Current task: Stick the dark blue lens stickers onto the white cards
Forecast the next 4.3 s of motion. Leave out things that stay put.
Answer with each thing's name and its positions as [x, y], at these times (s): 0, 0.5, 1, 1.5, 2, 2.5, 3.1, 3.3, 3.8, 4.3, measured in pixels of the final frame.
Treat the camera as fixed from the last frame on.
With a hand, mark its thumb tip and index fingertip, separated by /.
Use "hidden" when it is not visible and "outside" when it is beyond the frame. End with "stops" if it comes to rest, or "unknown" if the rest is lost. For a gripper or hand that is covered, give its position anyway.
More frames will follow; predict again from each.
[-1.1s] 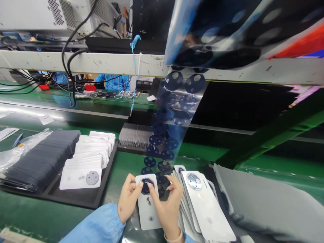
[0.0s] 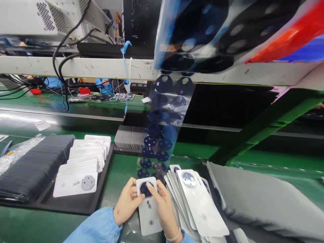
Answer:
white phone back card: [149, 206] [147, 204] [149, 205] [206, 203] [207, 201] stops
dark blue lens sticker: [147, 189] [142, 184] [142, 182] [191, 176] [193, 178] [196, 180] stops
white phone back card: [75, 184] [75, 184] [75, 184] [75, 184] [75, 186] [99, 186] [138, 194] [137, 192] [139, 190] [149, 203]
dark blue lens sticker: hidden hidden hidden hidden hidden hidden [158, 181] [156, 183] [162, 189] [151, 189]
clear sheet of dark blue lens stickers: [163, 125] [163, 125] [163, 125] [163, 125] [163, 125] [163, 125] [160, 135] [160, 136] [161, 129] [161, 129]
left hand: [148, 193]/[139, 189] [144, 188]/[136, 183] [141, 185]/[140, 177] [101, 181]/[103, 168] [78, 192]/[76, 179] [98, 173]/[101, 171] [143, 184]/[143, 185] [141, 182]/[141, 183] [139, 180]/[139, 178] [146, 190]/[146, 186]
right hand: [148, 184]/[148, 187] [144, 190]/[143, 179] [144, 191]/[154, 174] [190, 191]/[198, 179] unknown

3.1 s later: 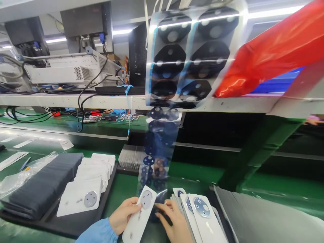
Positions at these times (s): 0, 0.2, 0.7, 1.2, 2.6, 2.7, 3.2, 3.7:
white phone back card: [139, 216] [138, 214] [140, 211] [151, 228] [153, 230] stops
dark blue lens sticker: [160, 205] [159, 207] [163, 212] [153, 212] stops
left hand: [144, 205]/[144, 207] [142, 202]/[143, 205] [141, 201]/[141, 198] [148, 213]/[149, 210] [150, 215]/[151, 209] stops
right hand: [159, 212]/[155, 208] [161, 212]/[155, 208] [169, 206]/[172, 196] [157, 211]/[158, 214] [157, 210]/[158, 212] [157, 209]/[158, 212] [157, 211]/[157, 213] [154, 212]/[159, 203]

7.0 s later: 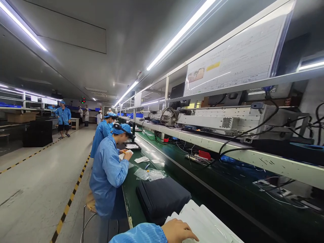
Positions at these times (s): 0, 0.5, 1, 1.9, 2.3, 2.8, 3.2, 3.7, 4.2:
white phone back card: [190, 233] outside outside outside outside hidden hidden hidden hidden
left hand: outside/[200, 240] [212, 236]/[206, 214] outside outside outside outside outside outside outside

